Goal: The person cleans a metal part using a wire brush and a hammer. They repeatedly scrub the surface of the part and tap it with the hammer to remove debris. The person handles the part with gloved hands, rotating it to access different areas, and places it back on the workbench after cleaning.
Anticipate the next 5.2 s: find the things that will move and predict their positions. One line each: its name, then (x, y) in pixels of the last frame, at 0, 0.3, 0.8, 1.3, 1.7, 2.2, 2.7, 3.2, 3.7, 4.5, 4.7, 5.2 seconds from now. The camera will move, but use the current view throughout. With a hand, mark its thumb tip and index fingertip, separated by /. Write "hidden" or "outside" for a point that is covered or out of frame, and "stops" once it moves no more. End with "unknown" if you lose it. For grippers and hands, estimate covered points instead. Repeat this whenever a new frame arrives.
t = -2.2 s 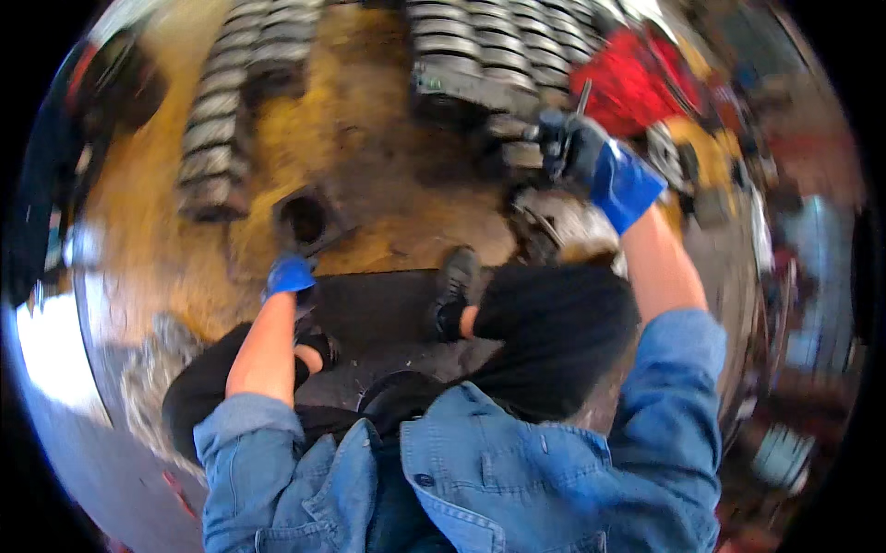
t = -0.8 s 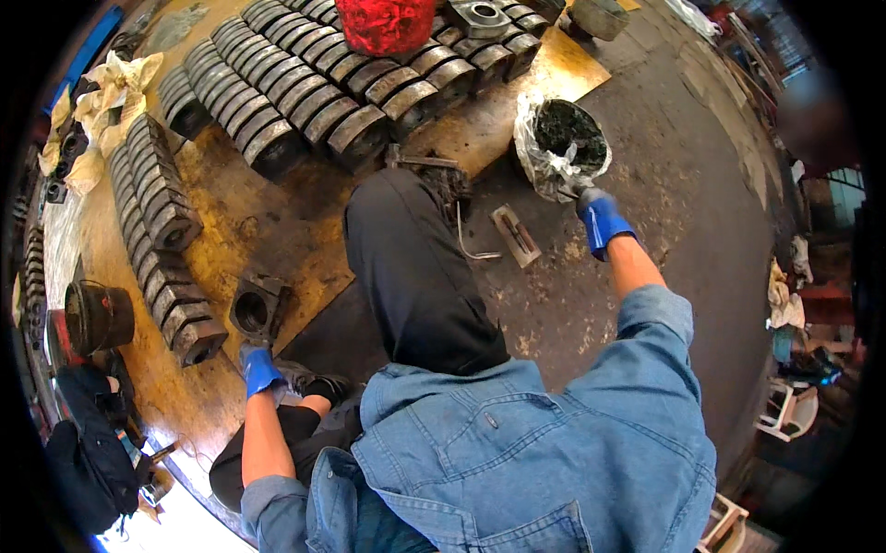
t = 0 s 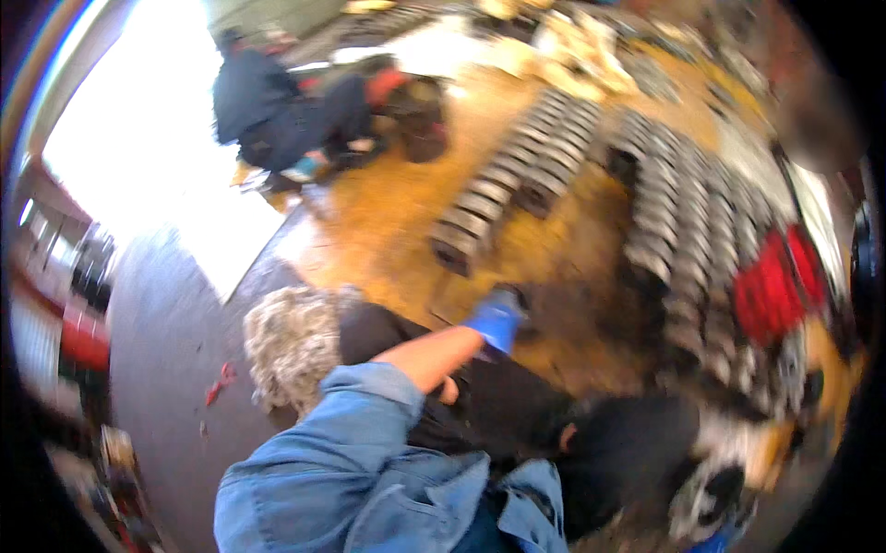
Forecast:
flat metal scraper with bolt handle: hidden hidden hidden (529, 307) (515, 296) (535, 293) (489, 292) (527, 287) (513, 280) (509, 292) stops
left hand: (515, 326)/(510, 314) (549, 271)/(528, 246) (509, 215)/(484, 191) (473, 175)/(457, 174) (471, 176)/(457, 175) (477, 182)/(463, 179) (466, 183)/(453, 180) (457, 189)/(446, 185) (460, 186)/(450, 182) (451, 191)/(442, 185) stops
right hand: (739, 499)/(752, 486) (723, 321)/(721, 308) (567, 345)/(567, 335) (552, 308)/(546, 305) (529, 301)/(533, 301) (541, 294)/(541, 300) (506, 296)/(508, 297) (528, 298)/(526, 300) (518, 294)/(524, 293) (525, 291)/(520, 291) (529, 294)/(525, 294) (523, 302)/(524, 304)

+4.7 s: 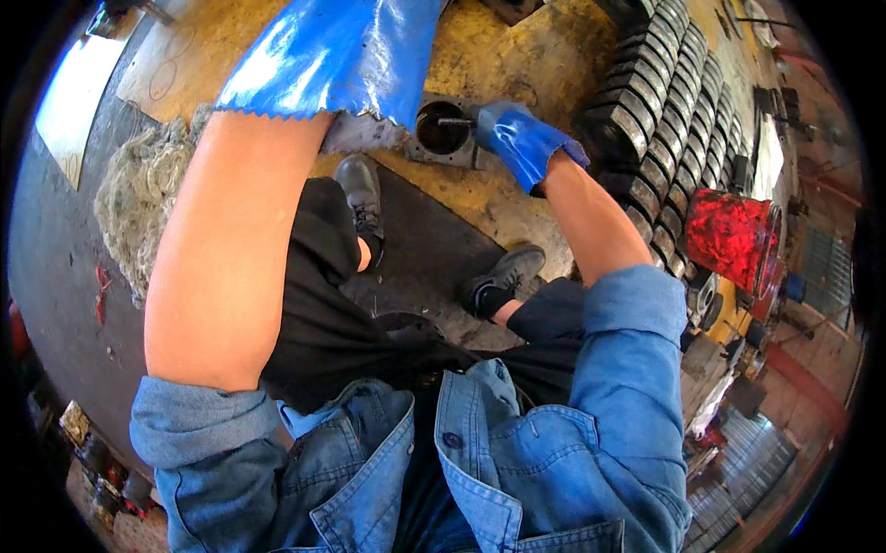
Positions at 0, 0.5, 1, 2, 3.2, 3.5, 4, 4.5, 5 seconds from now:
flat metal scraper with bolt handle: (464, 123) (459, 127) (455, 145) (444, 145) (447, 147) (460, 141) (491, 149) (721, 213) (614, 403)
right hand: (488, 129)/(479, 124) (478, 139)/(476, 138) (460, 152)/(449, 167) (464, 148)/(444, 145) (456, 154)/(443, 170) (477, 158)/(470, 154) (521, 178)/(516, 183) (734, 259)/(730, 253) (605, 404)/(609, 397)

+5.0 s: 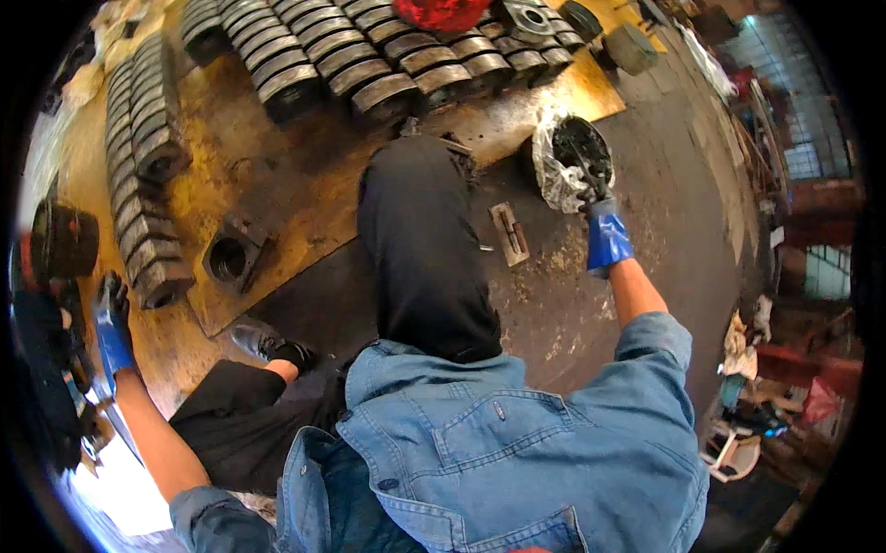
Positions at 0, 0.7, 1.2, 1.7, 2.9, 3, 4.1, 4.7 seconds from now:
metal bearing housing block: (235, 253) (235, 253) (235, 253) (235, 253) (232, 282) (232, 281) (235, 287) (235, 279)
flat metal scraper with bolt handle: (591, 177) (563, 216) (591, 71) (245, 97) (303, 239) (303, 245) (275, 251) (267, 250)
left hand: (105, 296)/(111, 278) (140, 294)/(139, 283) (147, 293)/(149, 285) (191, 306)/(184, 305) (225, 305)/(231, 307) (226, 306)/(231, 306) (229, 305)/(234, 307) (219, 310)/(228, 312)
right hand: (584, 188)/(582, 179) (573, 243)/(571, 228) (588, 130)/(592, 115) (267, 110)/(266, 103) (327, 245)/(314, 236) (328, 249)/(317, 241) (291, 256)/(287, 254) (293, 257)/(278, 250)

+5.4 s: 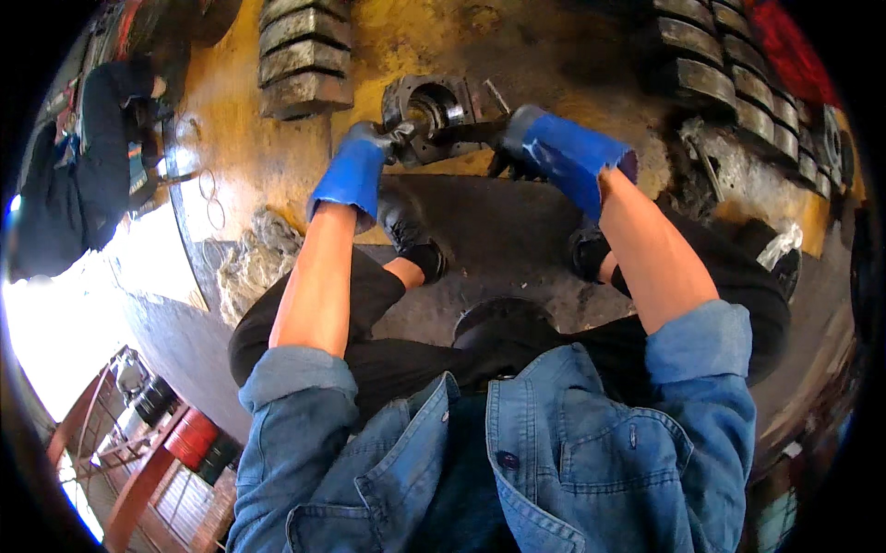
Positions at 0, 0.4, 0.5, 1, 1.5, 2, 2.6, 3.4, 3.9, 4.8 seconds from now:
metal bearing housing block: (433, 118) (455, 113) (443, 117) (443, 115) (441, 116) (445, 116) (438, 118) (445, 120) (441, 117) (435, 111)
flat metal scraper with bolt handle: (471, 133) (504, 103) (493, 108) (500, 100) (489, 117) (500, 117) (497, 99) (461, 96) (479, 94) (470, 121)
left hand: (405, 129)/(389, 139) (431, 121)/(400, 135) (424, 123)/(395, 137) (409, 123)/(389, 130) (407, 125)/(388, 132) (406, 128)/(387, 135) (405, 132)/(389, 139) (396, 138)/(382, 144) (393, 138)/(380, 144) (386, 134)/(374, 139)
right hand: (504, 143)/(505, 158) (514, 116)/(516, 130) (512, 119)/(511, 132) (518, 108)/(519, 110) (511, 127)/(476, 114) (523, 125)/(511, 115) (520, 121)/(514, 124) (476, 115)/(478, 113) (513, 113)/(520, 115) (500, 132)/(494, 148)

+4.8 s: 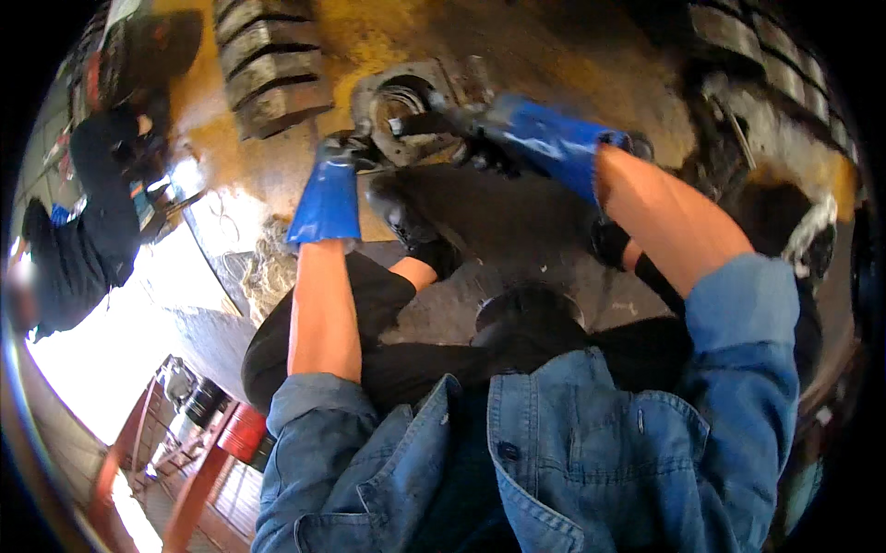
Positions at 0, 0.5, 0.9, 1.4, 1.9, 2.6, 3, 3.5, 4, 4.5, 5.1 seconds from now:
metal bearing housing block: (407, 109) (418, 117) (425, 106) (437, 101) (434, 104) (429, 102) (434, 99) (434, 97) (419, 115) (431, 112) (430, 110)
flat metal scraper with bolt handle: (436, 123) (504, 98) (495, 100) (480, 92) (479, 75) (483, 94) (491, 94) (586, 19) outside hidden hidden
left hand: (361, 143)/(352, 150) (392, 136)/(384, 139) (400, 125)/(394, 126) (406, 118)/(402, 116) (409, 119)/(404, 117) (407, 120)/(400, 118) (414, 117)/(405, 116) (446, 127)/(430, 114) (423, 111)/(408, 112) (426, 114)/(375, 110) (420, 103)/(394, 90)
right hand: (471, 129)/(470, 147) (515, 111)/(506, 110) (517, 106)/(508, 107) (519, 81)/(514, 88) (503, 67)/(500, 82) (491, 92)/(486, 94) (522, 102)/(510, 105) (646, 17)/(633, 17) (736, 20)/(719, 12) unknown

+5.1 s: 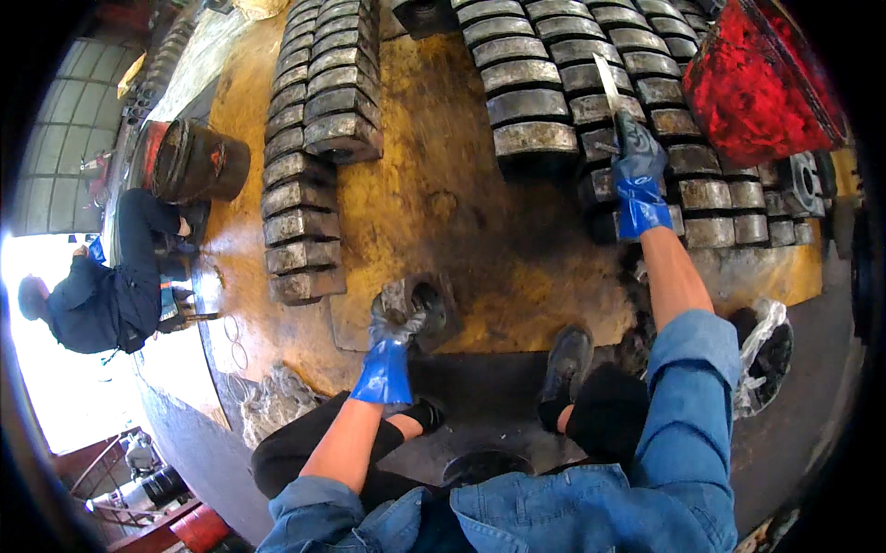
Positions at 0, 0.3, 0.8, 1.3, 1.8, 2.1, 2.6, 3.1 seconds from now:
metal bearing housing block: (419, 308) (432, 307) (423, 247) (444, 71) (414, 60) (432, 64) stops
left hand: (412, 305)/(395, 287) (445, 310)/(413, 282) (417, 270)/(421, 210) (434, 78)/(450, 48) (432, 90)/(425, 80) (447, 81)/(459, 82) (452, 104)/(465, 104) (451, 83)/(461, 86)

